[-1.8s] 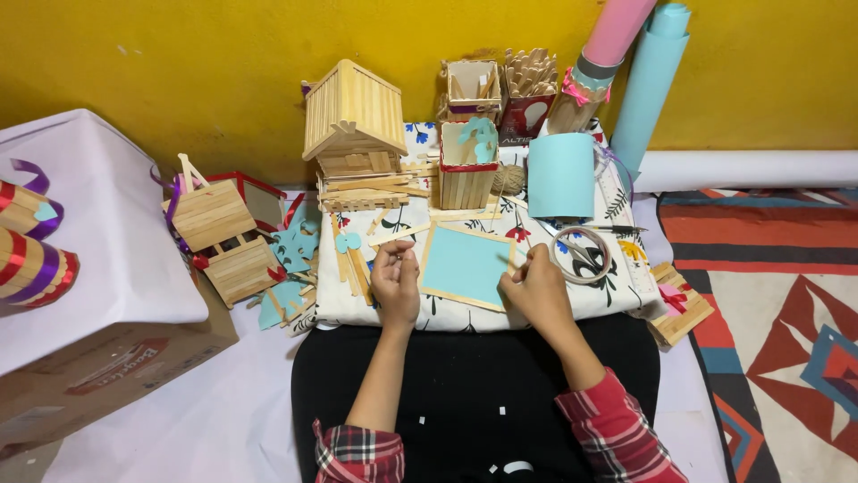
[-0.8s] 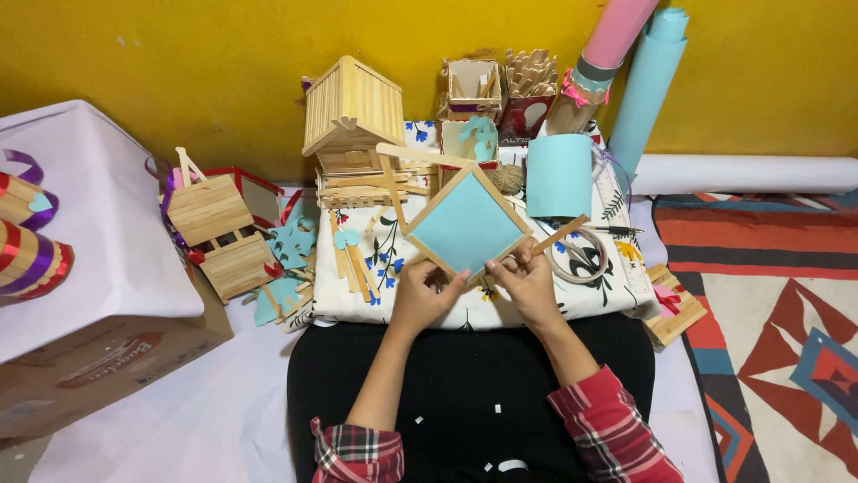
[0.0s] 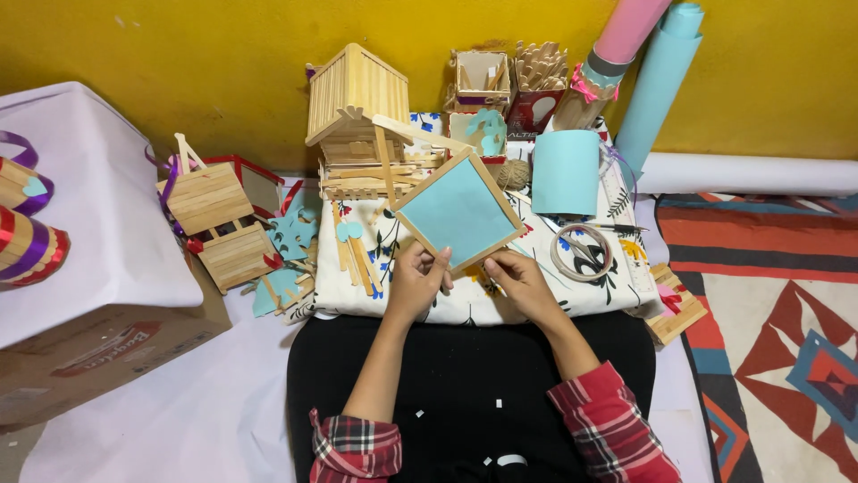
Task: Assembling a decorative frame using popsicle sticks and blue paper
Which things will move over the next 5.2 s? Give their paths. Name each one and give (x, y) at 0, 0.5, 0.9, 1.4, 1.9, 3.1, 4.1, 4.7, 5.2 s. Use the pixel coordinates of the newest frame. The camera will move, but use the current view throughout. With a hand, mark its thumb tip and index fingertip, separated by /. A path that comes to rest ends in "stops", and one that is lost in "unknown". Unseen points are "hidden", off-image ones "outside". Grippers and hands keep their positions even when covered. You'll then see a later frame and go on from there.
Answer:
popsicle stick frame with blue paper: (459, 212) (461, 213) (463, 219) (450, 211) (467, 220) (457, 203) (459, 207) (465, 214) (463, 231)
wooden popsicle stick: (484, 272) (484, 272) (482, 280) (488, 266) (492, 276) (486, 263) (498, 271) (506, 271) (517, 279)
left hand: (451, 249)/(446, 261) (468, 261)/(450, 249) (463, 256)/(454, 248) (453, 246)/(445, 239) (473, 274)/(459, 248) (471, 258)/(466, 262) (469, 262)/(472, 269) (433, 241)/(437, 227) (393, 231)/(397, 223)
right hand: (485, 264)/(476, 270) (482, 264)/(479, 277) (482, 273)/(479, 279) (494, 278)/(487, 257) (500, 260)/(499, 261) (477, 275)/(478, 263) (496, 261)/(494, 251) (504, 254)/(501, 252) (513, 247)/(512, 249)

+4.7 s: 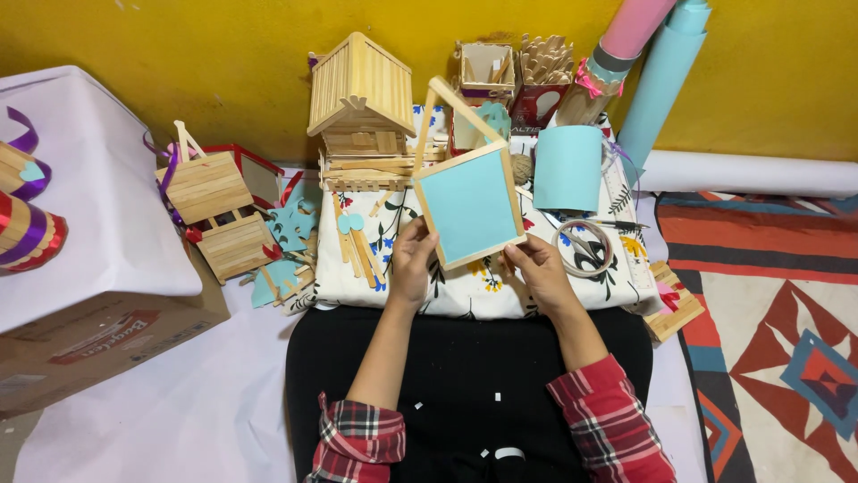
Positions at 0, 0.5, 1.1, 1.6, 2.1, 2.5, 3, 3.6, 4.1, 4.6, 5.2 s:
popsicle stick frame with blue paper: (469, 205) (467, 223) (467, 217) (460, 214) (453, 211) (454, 216) (448, 212) (434, 208) stops
wooden popsicle stick: (508, 263) (519, 272) (516, 269) (507, 263) (489, 268) (488, 270) (491, 267) (483, 257) (484, 257) (483, 257) (490, 256)
left hand: (436, 232)/(441, 218) (395, 222)/(400, 215) (402, 218)/(407, 220) (449, 238)/(431, 214) (441, 232)/(426, 213) (442, 232)/(431, 215) (457, 241)/(445, 241) (447, 229)/(427, 251) (443, 227)/(423, 252) (442, 230)/(417, 258) (446, 234)/(434, 249)
right hand: (506, 247)/(503, 245) (516, 240)/(514, 242) (516, 236)/(514, 240) (509, 240)/(508, 243) (488, 260)/(486, 253) (486, 262)/(485, 261) (493, 254)/(489, 253) (486, 276)/(489, 253) (483, 267)/(492, 258) (488, 268)/(493, 268) (497, 267)/(502, 266)

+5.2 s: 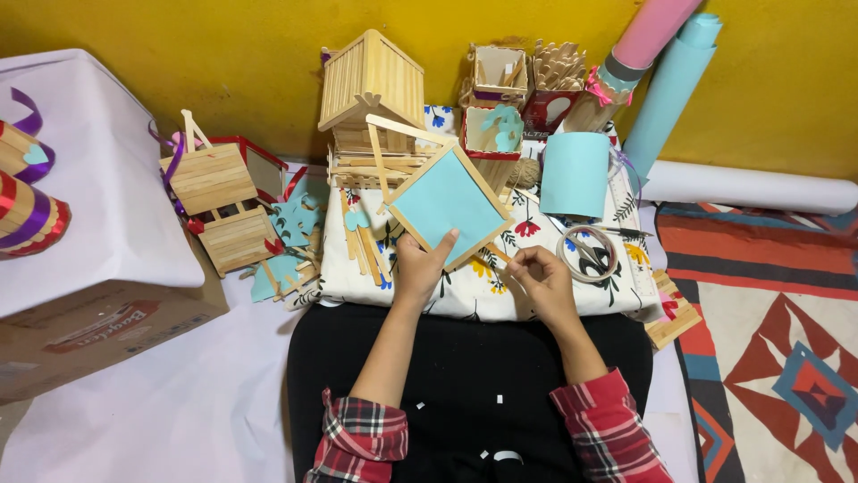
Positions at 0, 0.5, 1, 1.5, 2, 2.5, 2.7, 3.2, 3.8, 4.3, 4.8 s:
popsicle stick frame with blue paper: (448, 205) (441, 204) (448, 203) (454, 205) (455, 208) (454, 208) (454, 209) (461, 210) (461, 206) (465, 211) (473, 228)
wooden popsicle stick: (500, 255) (499, 249) (509, 242) (512, 245) (517, 250) (517, 253) (518, 252) (520, 256) (517, 256) (505, 270) (521, 266)
right hand: (507, 267)/(512, 266) (514, 256)/(511, 258) (535, 244)/(529, 248) (573, 241)/(562, 243) (542, 251)/(538, 240) (528, 256)/(528, 259) (528, 255)/(533, 258) (525, 258)/(529, 261) (547, 249)/(542, 242) (526, 277)/(528, 272) (525, 228)/(517, 227)

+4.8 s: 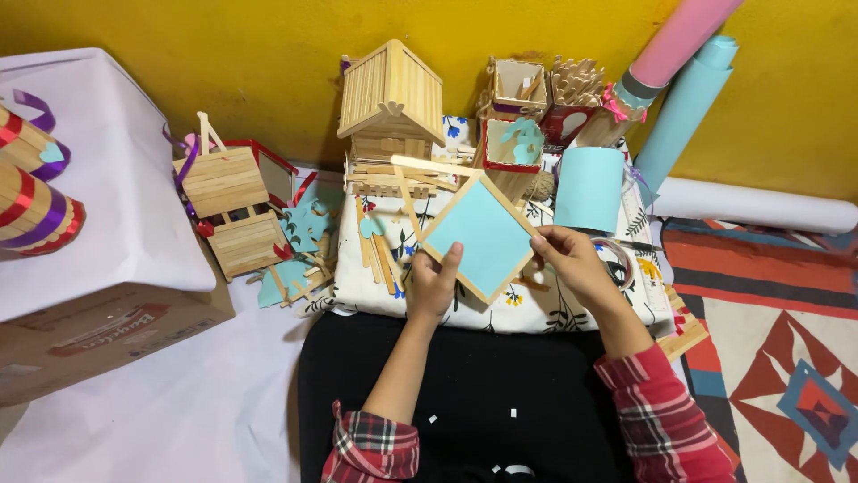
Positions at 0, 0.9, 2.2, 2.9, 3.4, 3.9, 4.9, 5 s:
popsicle stick frame with blue paper: (480, 237) (474, 273) (469, 253) stops
roll of double-sided tape: (607, 264) (607, 264) (602, 261) (511, 251) (520, 250) (513, 246) (529, 239) (528, 240)
left hand: (468, 243)/(454, 269) (443, 265)/(438, 257) (474, 273)/(473, 259) (542, 277)/(532, 276) (529, 283)/(518, 292) (509, 281)/(516, 247) (519, 275)/(522, 265) (520, 275)/(522, 265)
right hand: (532, 239)/(524, 237) (556, 272)/(554, 260) (595, 288)/(595, 269) (514, 278)/(511, 272) (532, 269)/(529, 265) (530, 273)/(529, 268) (621, 286)/(627, 279) (627, 291)/(631, 284)

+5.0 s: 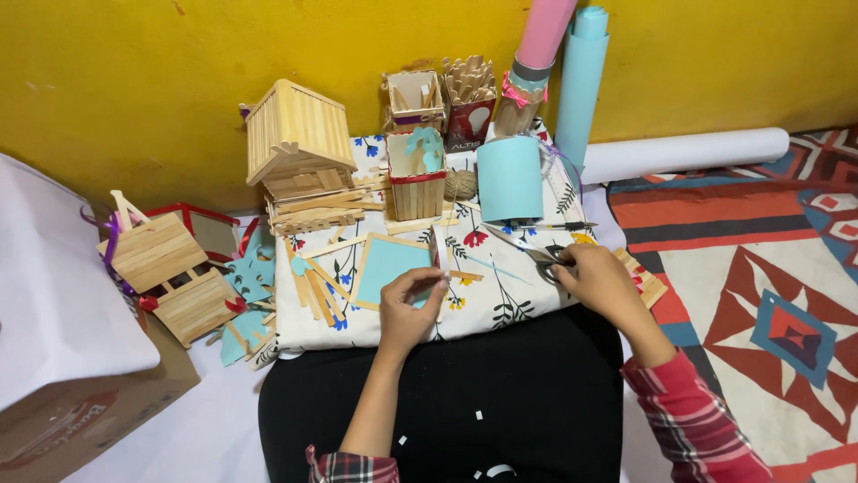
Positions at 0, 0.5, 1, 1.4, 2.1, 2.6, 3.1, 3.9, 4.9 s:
wooden popsicle stick: (465, 275) (465, 275) (465, 275) (465, 275) (465, 275) (465, 275) (461, 275) (454, 276) (491, 235)
roll of double-sided tape: (438, 251) (438, 251) (440, 252) (440, 253) (440, 251) (498, 239) (516, 246) stops
black-handled scissors: (539, 255) (513, 274) (501, 269) (502, 269) (511, 245) stops
left hand: (447, 284)/(445, 273) (445, 283)/(443, 274) (446, 286)/(441, 272) (448, 285)/(444, 276) (447, 283)/(435, 269) (434, 279)/(433, 267) (429, 281)/(438, 276) (415, 276)/(419, 260) (420, 274)/(425, 270)
right hand: (558, 273)/(563, 264) (545, 296)/(540, 262) (538, 268)/(531, 253) (537, 263)/(532, 257) (490, 269)/(489, 258) (496, 262)/(498, 256) (442, 275)/(438, 282) (453, 264)/(450, 263) (529, 256)/(537, 227)

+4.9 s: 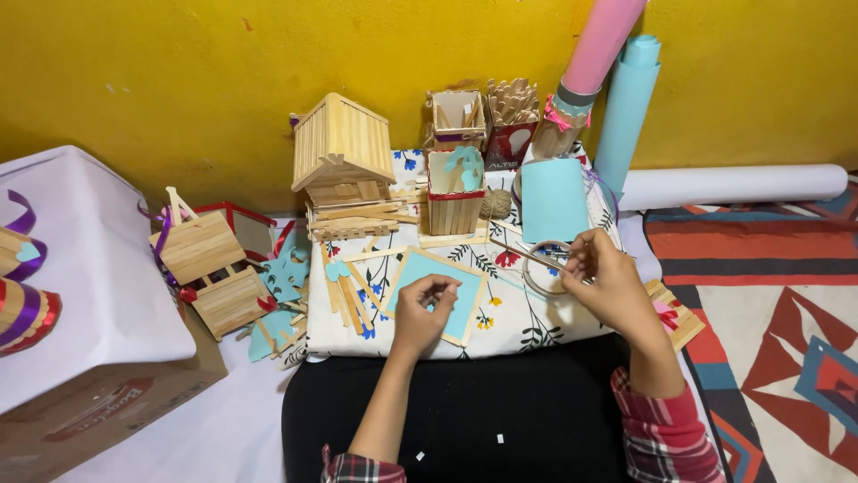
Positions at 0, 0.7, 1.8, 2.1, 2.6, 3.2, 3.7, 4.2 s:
wooden popsicle stick: (527, 255) (484, 277) (459, 251) (452, 270) (452, 268) (449, 270) (465, 258) (469, 275)
left hand: (455, 288)/(460, 284) (450, 279)/(442, 276) (440, 279)/(431, 257) (441, 278)/(432, 252) (439, 276)/(434, 260) (437, 270)/(445, 272) (424, 266)/(437, 270) (458, 287)/(458, 276)
right hand: (565, 278)/(575, 250) (526, 289)/(526, 253) (458, 278)/(457, 277) (458, 279)/(457, 279) (461, 275)/(461, 274) (472, 268)/(462, 273) (506, 252)/(521, 230) (475, 280)/(489, 236)

